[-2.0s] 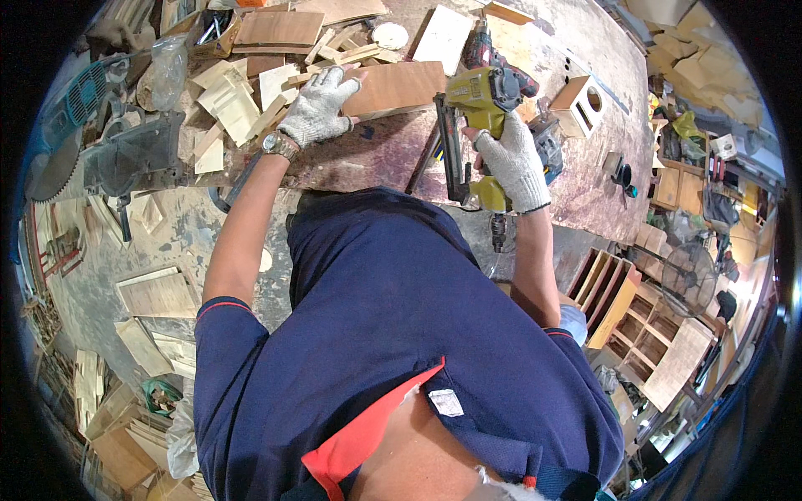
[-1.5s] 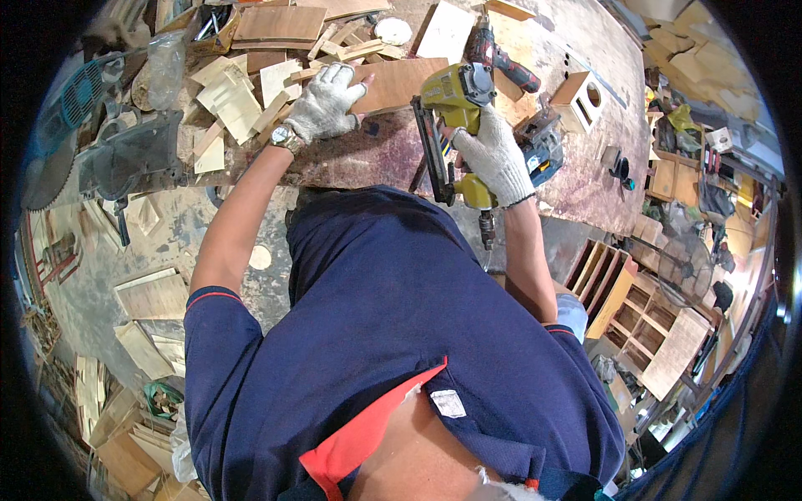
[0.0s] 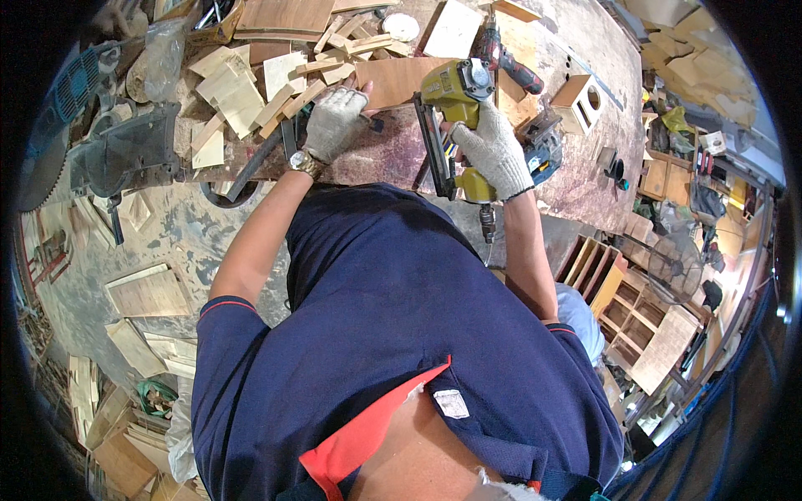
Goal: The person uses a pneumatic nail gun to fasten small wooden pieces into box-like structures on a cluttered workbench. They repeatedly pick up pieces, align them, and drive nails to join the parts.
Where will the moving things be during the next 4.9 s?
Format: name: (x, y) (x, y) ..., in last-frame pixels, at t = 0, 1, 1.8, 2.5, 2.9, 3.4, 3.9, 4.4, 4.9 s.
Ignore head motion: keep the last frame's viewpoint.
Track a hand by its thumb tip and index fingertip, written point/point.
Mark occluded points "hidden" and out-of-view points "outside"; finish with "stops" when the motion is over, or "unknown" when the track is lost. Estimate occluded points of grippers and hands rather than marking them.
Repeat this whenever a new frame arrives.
yellow-green pneumatic nail gun: (456, 119) (445, 118) (412, 122) (450, 129) (520, 121) (465, 128) stops
brown and pale wooden box assembly: (399, 83) (394, 83) (386, 81) (404, 87) (413, 91) (374, 27) outside stops
brown plywood panel: (286, 14) (286, 14) (286, 14) (286, 14) (286, 14) (286, 14) (290, 27) (306, 4) (343, 101)
pale wooden panel with drawn circle: (454, 30) (454, 30) (454, 30) (454, 30) (454, 30) (454, 30) (454, 30) (454, 30) (410, 66)
left hand: (373, 111)/(370, 84) (372, 111)/(373, 84) (379, 77)/(352, 50) (363, 79)/(345, 63) (371, 122)/(356, 113) (313, 14)/(323, 19) (292, 30)/(299, 1) (306, 27)/outside (327, 86)/(341, 89)
right hand: (449, 125)/(459, 103) (440, 124)/(457, 99) (412, 128)/(425, 101) (452, 136)/(460, 117) (499, 130)/(520, 124) (440, 144)/(480, 116) (456, 128)/(490, 114) (414, 60)/(454, 45) (395, 99)/(396, 91)

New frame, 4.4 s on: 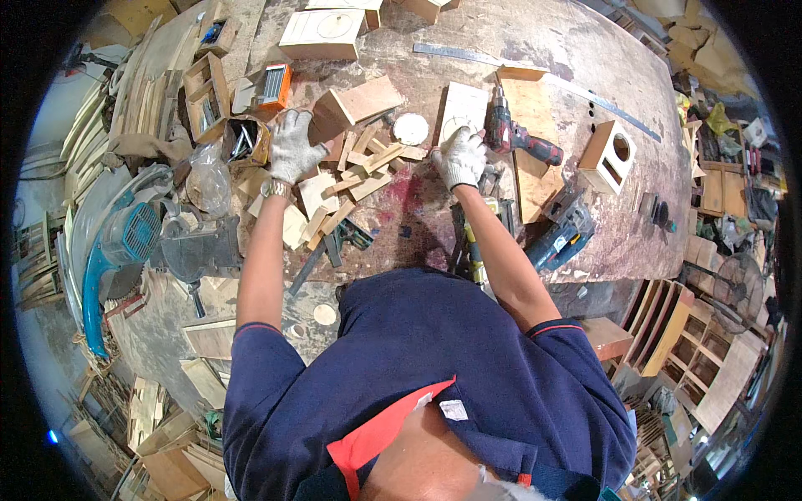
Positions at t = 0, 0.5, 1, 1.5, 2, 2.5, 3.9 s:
brown plywood panel: (322, 119) (373, 210) (390, 231) (434, 160) (407, 172) (397, 172) (396, 172)
pale wooden panel with drawn circle: (464, 115) (426, 170) (417, 175) (396, 204) stops
left hand: (327, 143)/(310, 114) (354, 204)/(369, 201) (382, 224)/(378, 202) (377, 223)/(370, 215) (366, 213)/(354, 203) (368, 209)/(357, 209) (361, 213)/(360, 208)
right hand: (435, 153)/(469, 128) (418, 203)/(422, 189) (418, 200)/(422, 186) (487, 160)/(480, 149) (456, 171)/(453, 158) (444, 173)/(445, 161) (442, 171)/(447, 156)

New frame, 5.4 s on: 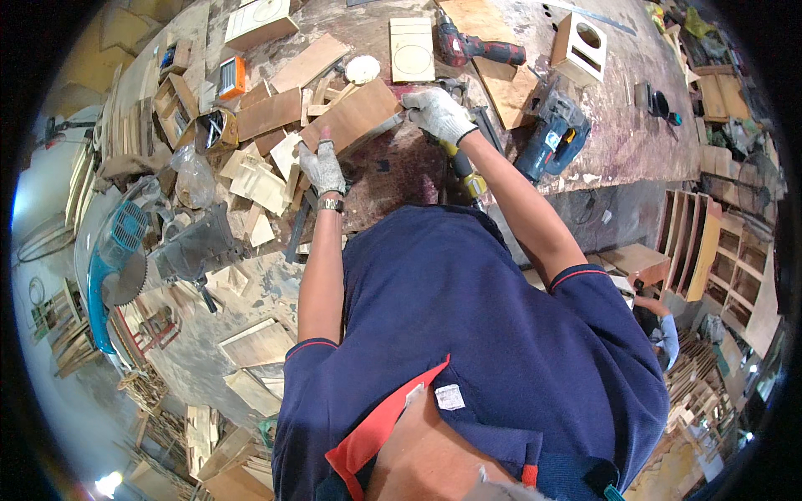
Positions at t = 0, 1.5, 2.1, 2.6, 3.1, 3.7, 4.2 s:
yellow-green pneumatic nail gun: (466, 160) (466, 160) (470, 151) (458, 131) (426, 114) (419, 113) (411, 119)
left hand: (327, 126)/(298, 139) (320, 131)/(295, 142) (326, 131)/(299, 142) (333, 124)/(318, 132) (336, 121)/(320, 129) (336, 120)/(325, 127) (337, 120)/(326, 127)
right hand: (410, 113)/(408, 107) (395, 112)/(402, 118) (436, 122)/(447, 116) (461, 149)/(484, 128) (440, 118)/(438, 91) (432, 116)/(431, 92) (425, 121)/(425, 95)

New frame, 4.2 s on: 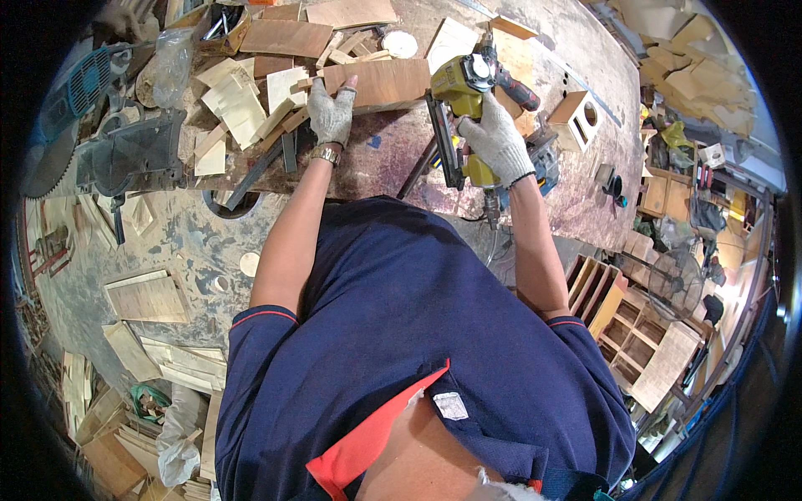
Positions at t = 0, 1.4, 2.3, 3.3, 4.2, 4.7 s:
yellow-green pneumatic nail gun: (462, 113) (424, 117) (450, 119) (396, 140) (455, 151) (470, 147)
brown plywood panel: (377, 83) (372, 82) (378, 78) (385, 93) (390, 103) (383, 93)
left hand: (357, 77)/(335, 79) (359, 78)/(341, 80) (337, 104)/(343, 86) (360, 101)/(346, 87) (359, 111)/(342, 99) (355, 122)/(347, 109)
right hand: (459, 120)/(465, 98) (419, 125)/(428, 104) (442, 128)/(449, 111) (397, 157)/(411, 131) (451, 165)/(460, 148) (442, 171)/(479, 140)

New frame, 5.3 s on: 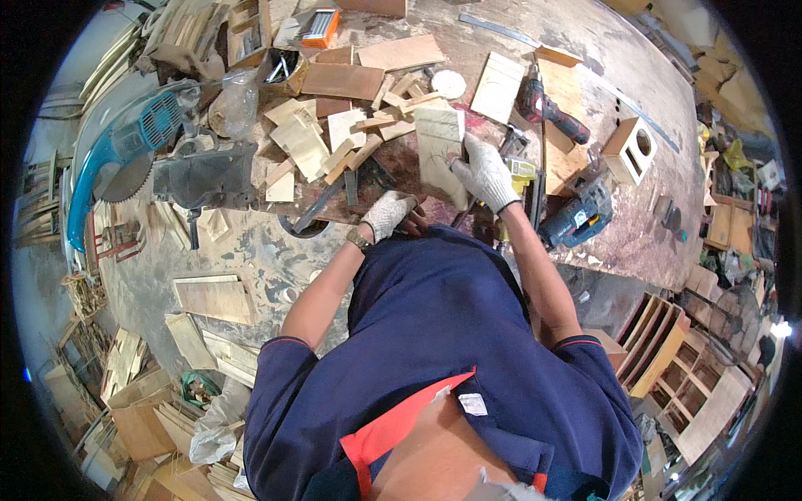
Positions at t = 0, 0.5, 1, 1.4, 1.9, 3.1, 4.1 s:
brown plywood panel: (459, 150) (432, 171) (434, 164) hidden hidden hidden hidden
brown plywood panel: (342, 81) (345, 81) (364, 45) (460, 130) (440, 142) (436, 141) (433, 134)
left hand: (418, 196)/(424, 200) (345, 104)/(344, 76) (363, 69)/(345, 28) (450, 161)/(451, 115) (399, 183)/(387, 163) (389, 171)/(390, 165) (402, 132)/(374, 125)
right hand: (451, 156)/(459, 146) (434, 175)/(434, 173) (456, 149)/(465, 131) (489, 141)/(493, 132) (483, 143)/(479, 143) (480, 145)/(479, 149) (485, 152)/(482, 144)

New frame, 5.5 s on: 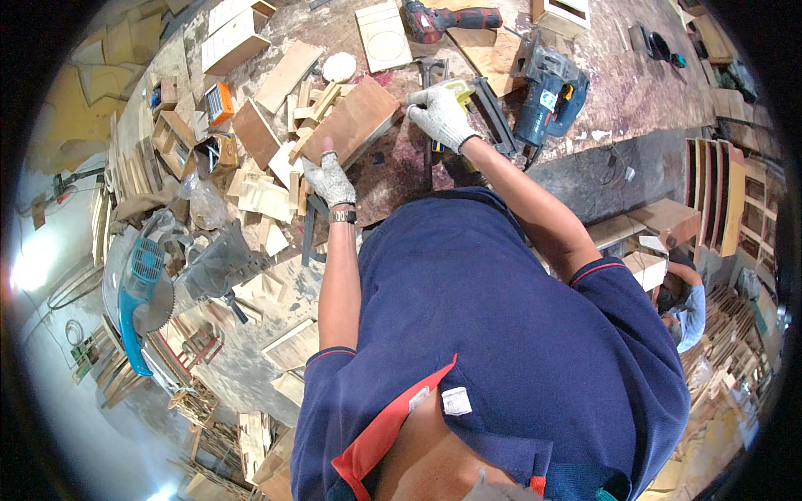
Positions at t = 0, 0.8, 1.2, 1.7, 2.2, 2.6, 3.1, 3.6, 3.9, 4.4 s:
yellow-green pneumatic nail gun: (471, 110) (452, 111) (416, 103) (407, 112) (401, 118) (399, 118) (387, 133) (368, 144) (365, 145) (356, 157)
left hand: (327, 139)/(302, 150) (336, 135)/(318, 140) (340, 132)/(319, 141) (342, 130)/(317, 141) (344, 128)/(318, 142) (342, 127)/(324, 136) (358, 158)/(326, 126) (356, 157)/(333, 125) stops
right hand: (409, 111)/(403, 106) (458, 136)/(482, 91) (447, 109)/(441, 85) (437, 113)/(428, 86) (433, 119)/(424, 90) (426, 117)/(420, 85) (417, 129)/(412, 101) (401, 136)/(391, 103) (399, 142)/(391, 107) (391, 151)/(381, 113)

